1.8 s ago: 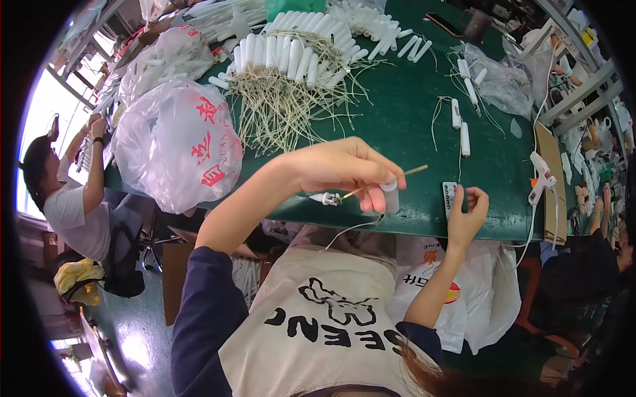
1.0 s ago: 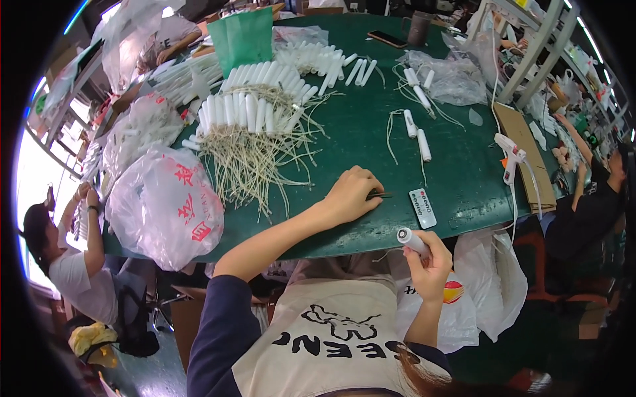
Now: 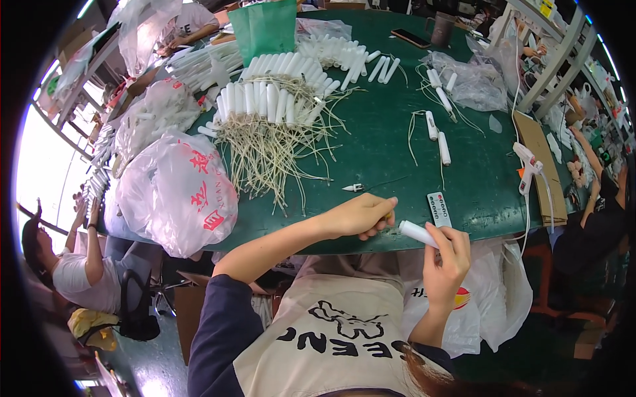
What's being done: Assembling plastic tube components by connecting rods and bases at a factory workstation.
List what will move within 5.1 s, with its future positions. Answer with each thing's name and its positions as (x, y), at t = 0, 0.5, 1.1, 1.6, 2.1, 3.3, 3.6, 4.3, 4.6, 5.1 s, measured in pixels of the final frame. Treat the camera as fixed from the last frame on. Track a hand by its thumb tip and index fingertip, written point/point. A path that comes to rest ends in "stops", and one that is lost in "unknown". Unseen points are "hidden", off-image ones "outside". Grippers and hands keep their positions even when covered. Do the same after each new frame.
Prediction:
white plastic candle tube with string: (418, 234) (422, 225) (256, 99) hidden hidden hidden hidden hidden hidden hidden
white plastic candle tube with string: (431, 125) (431, 125) (431, 125) (431, 125) (431, 125) (440, 73) (483, 189) (432, 264) (431, 254) (424, 253)
small yellow battery: hidden (385, 207) (242, 81) (332, 102) (408, 130) (403, 59) (444, 151) (432, 214) hidden hidden
left hand: (399, 201)/(387, 231) (401, 214)/(402, 216) (258, 78)/(241, 90) (250, 77)/(231, 81) (416, 134)/(405, 128) (421, 56)/(417, 54) (472, 180)/(478, 161) (434, 195)/(448, 164) (431, 225)/(471, 204) (446, 215)/(469, 191)
right hand: (431, 243)/(430, 227) (418, 234)/(427, 219) (402, 242)/(408, 231) (409, 248)/(415, 241) (411, 254)/(417, 247) (426, 259)/(430, 253) (471, 260)/(483, 241) (426, 271)/(416, 258) (424, 261)/(417, 250) (415, 259)/(416, 244)

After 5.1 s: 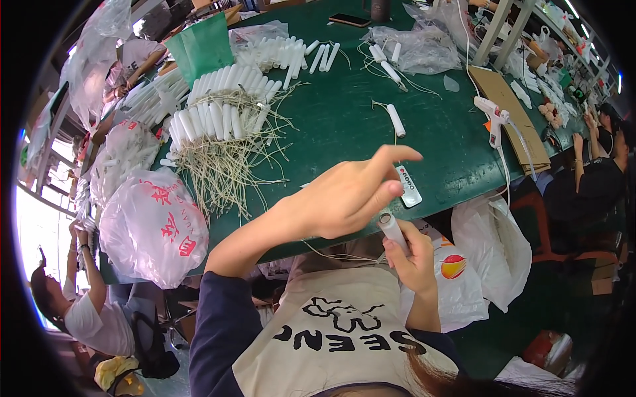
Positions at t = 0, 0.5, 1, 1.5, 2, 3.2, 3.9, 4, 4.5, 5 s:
white plastic candle tube with string: (394, 233) (387, 236) (441, 285) (416, 258) (399, 234) (370, 245) (368, 246) (368, 246) (370, 246) (363, 246)
small remote control: (407, 187) (407, 187) (407, 187) (407, 187) (407, 187) (402, 182) (412, 215) (410, 223) (414, 201) (412, 250)
thin test wire with flame-shaped bulb: (334, 174) (346, 168) (355, 164) (344, 153) (385, 219) (366, 243) (365, 241) (365, 242) (367, 242) (358, 242)
left hand: (396, 192)/(418, 159) (379, 197)/(413, 165) (351, 169)/(344, 157) (340, 159)/(334, 157) (388, 214)/(384, 222) (366, 240)/(377, 247) (371, 236)/(377, 244) (371, 236)/(378, 245) (374, 235)/(380, 243) (368, 235)/(374, 244)
right hand: (384, 242)/(383, 226) (376, 242)/(377, 226) (417, 289)/(415, 267) (401, 266)/(391, 252) (390, 242)/(386, 227) (397, 184)/(414, 175) (412, 202)/(405, 207) (415, 204)/(408, 215) (418, 181)/(414, 197) (409, 239)/(414, 255)

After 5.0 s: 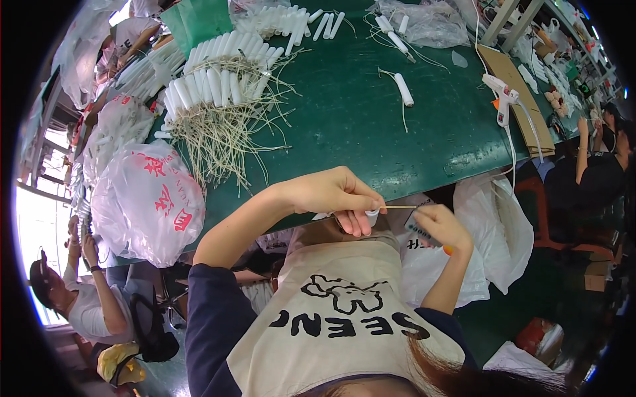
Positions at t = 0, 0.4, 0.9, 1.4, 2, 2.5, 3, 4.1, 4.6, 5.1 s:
white plastic candle tube with string: (372, 215) (373, 212) (368, 217) (369, 207) (414, 197) (409, 198) (400, 202) (213, 86) hidden hidden
small remote control: (419, 222) (395, 238) (419, 139) (425, 143) stops
thin test wire with flame-shaped bulb: (370, 209) (372, 206) (370, 212) (369, 199) (378, 144) (351, 148) stops
left hand: (377, 204)/(382, 214) (380, 200)/(383, 211) (374, 207)/(380, 215) (371, 193)/(378, 203) (366, 151)/(367, 157) (396, 162)/(394, 180) (392, 176)/(377, 206) (221, 71)/(206, 90) (200, 71)/(180, 80) (330, 57)/(315, 52)
right hand: (416, 211)/(420, 228) (387, 227)/(392, 240) (420, 130)/(428, 139) (426, 146)/(434, 140) (407, 202)/(410, 187) (414, 201)/(421, 194) (416, 208)/(415, 199) (388, 211)/(399, 194) (390, 214)/(393, 206) (395, 208)/(398, 203)

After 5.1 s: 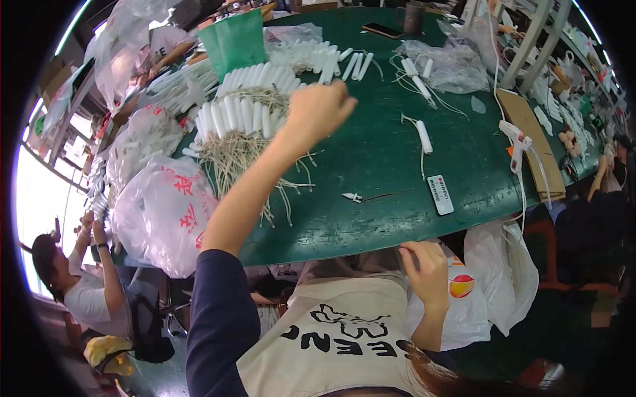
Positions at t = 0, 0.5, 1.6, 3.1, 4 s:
white plastic candle tube with string: (424, 137) (418, 137) (416, 258) (414, 251) (403, 247)
left hand: (354, 103)/(341, 96) (415, 142)/(422, 136) (391, 220)/(404, 194) (399, 221)/(429, 206) (407, 212)/(433, 183)
right hand: (405, 252)/(407, 247) (420, 256)/(423, 253) (404, 265)/(411, 247) (404, 256)/(414, 240) (394, 252)/(395, 237)

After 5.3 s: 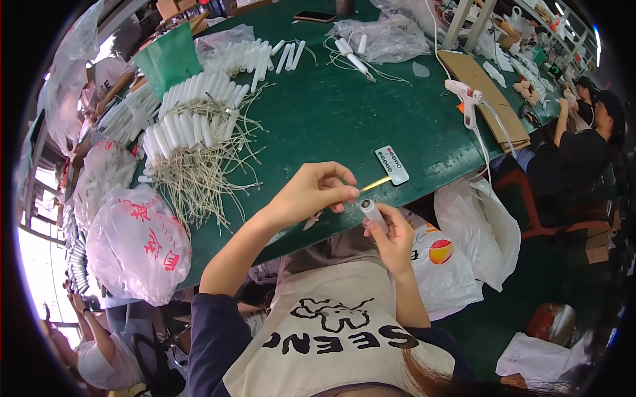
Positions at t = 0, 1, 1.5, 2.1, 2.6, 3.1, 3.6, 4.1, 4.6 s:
white plastic candle tube with string: (375, 216) (349, 243) (345, 237) (349, 242) (349, 240) (333, 210) (363, 205) (347, 213) (332, 213)
small remote control: (392, 165) (389, 163) (397, 179) (388, 217) (365, 166) (366, 174) stops
thin test wire with flame-shaped bulb: (350, 196) (345, 243) (335, 237) (338, 239) (335, 236) (316, 203) (337, 186) (316, 188) (316, 188)
left hand: (354, 190)/(350, 186) (349, 242)/(363, 245) (341, 233)/(353, 239) (349, 236)/(358, 242) (347, 232)/(355, 239) (323, 197)/(336, 204) (329, 184)/(329, 180) (342, 185)/(351, 217) (316, 181)/(326, 210)
right hand: (368, 223)/(370, 207) (382, 165)/(402, 157) (389, 178)/(397, 170) (386, 202)/(388, 221) (366, 159)/(375, 169) (360, 176)/(364, 161) (366, 215)/(366, 202) (365, 218)/(357, 208) (356, 216)/(346, 208)

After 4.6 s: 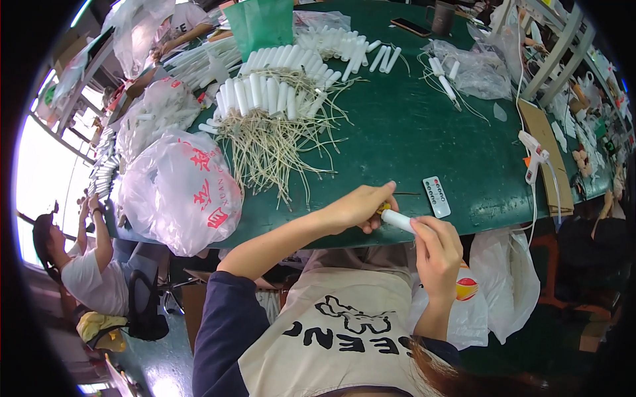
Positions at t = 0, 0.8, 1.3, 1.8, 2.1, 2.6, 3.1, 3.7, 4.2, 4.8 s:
white plastic candle tube with string: (399, 221) (367, 185) (273, 92) hidden hidden hidden hidden hidden hidden hidden
white plastic candle tube with string: (447, 87) (447, 87) (447, 87) (447, 87) (447, 87) (447, 87) (454, 121) (481, 205) (525, 280) (432, 245)
small yellow battery: (385, 207) (343, 181) hidden hidden hidden hidden (419, 113) (422, 211) (421, 222) (419, 232)
left hand: (394, 187)/(392, 217) (361, 187)/(357, 185) (278, 93)/(258, 95) (370, 79)/(355, 75) (426, 112)/(423, 101) (449, 112)/(444, 105) (437, 122)/(435, 125) (454, 225)/(455, 224) (426, 214)/(430, 204) (430, 219)/(433, 204)
right hand: (421, 232)/(418, 222) (383, 224)/(395, 204) (408, 226)/(410, 221) (426, 224)/(428, 222) (431, 220)/(433, 219) (428, 219)/(432, 218) (433, 218)/(437, 217) (495, 216)/(458, 193) (523, 291)/(515, 266) (424, 254)/(422, 234)

